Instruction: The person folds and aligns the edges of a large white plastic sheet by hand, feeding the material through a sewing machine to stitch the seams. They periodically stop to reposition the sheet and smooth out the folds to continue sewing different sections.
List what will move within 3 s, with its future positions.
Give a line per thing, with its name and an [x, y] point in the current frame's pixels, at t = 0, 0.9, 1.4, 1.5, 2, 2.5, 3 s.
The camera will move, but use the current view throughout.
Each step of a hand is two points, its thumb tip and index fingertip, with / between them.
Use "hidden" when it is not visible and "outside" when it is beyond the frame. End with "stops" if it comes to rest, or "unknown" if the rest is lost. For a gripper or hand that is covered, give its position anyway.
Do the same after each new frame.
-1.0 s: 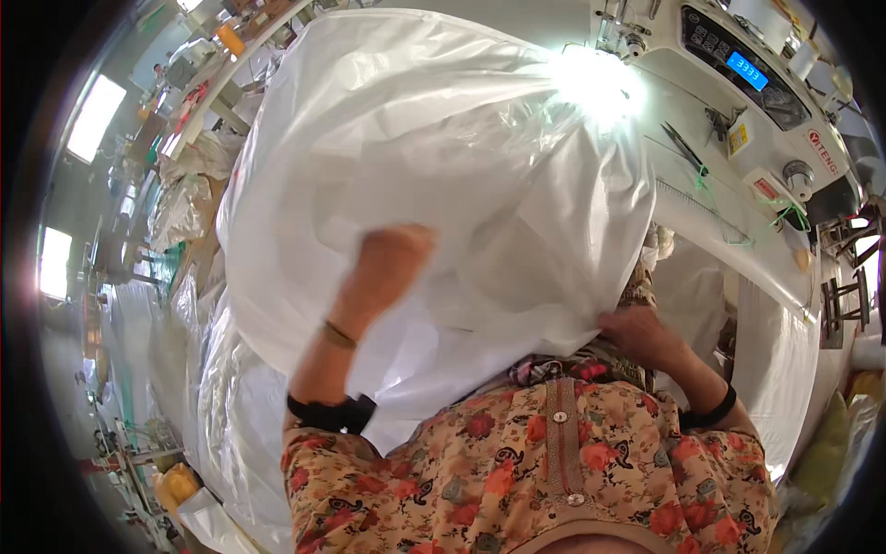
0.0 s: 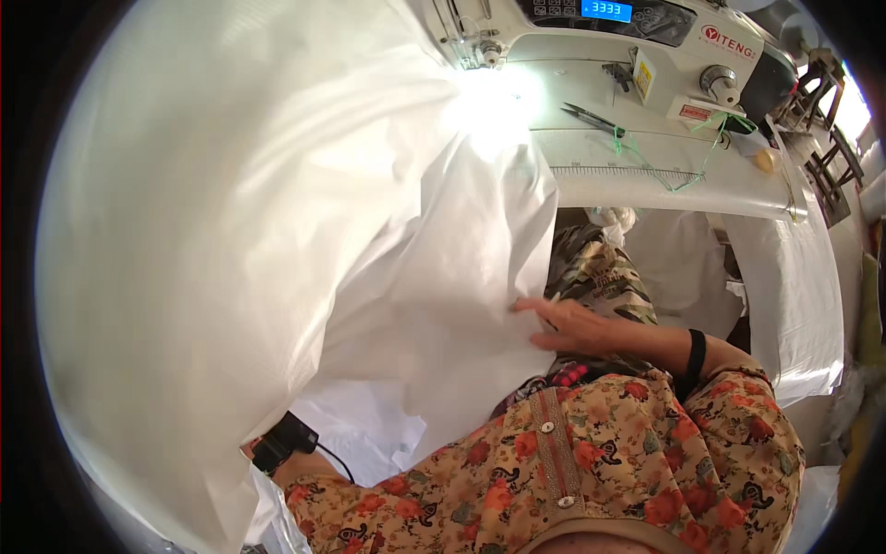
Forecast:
large white plastic sheet: [312, 242] [371, 264] [367, 262] [370, 260] [365, 273] [356, 287] [360, 300]
left hand: [326, 334]/[320, 326] [312, 231]/[301, 197] [381, 197]/[371, 192] [373, 182]/[365, 188] [423, 292]/[405, 276] [242, 430]/[231, 407] [437, 454]/[423, 422]
right hand: [539, 336]/[526, 304] [476, 246]/[472, 226] [438, 188]/[443, 184] [439, 168]/[447, 164] [432, 167]/[426, 182] [414, 262]/[398, 294] [489, 279]/[480, 287]

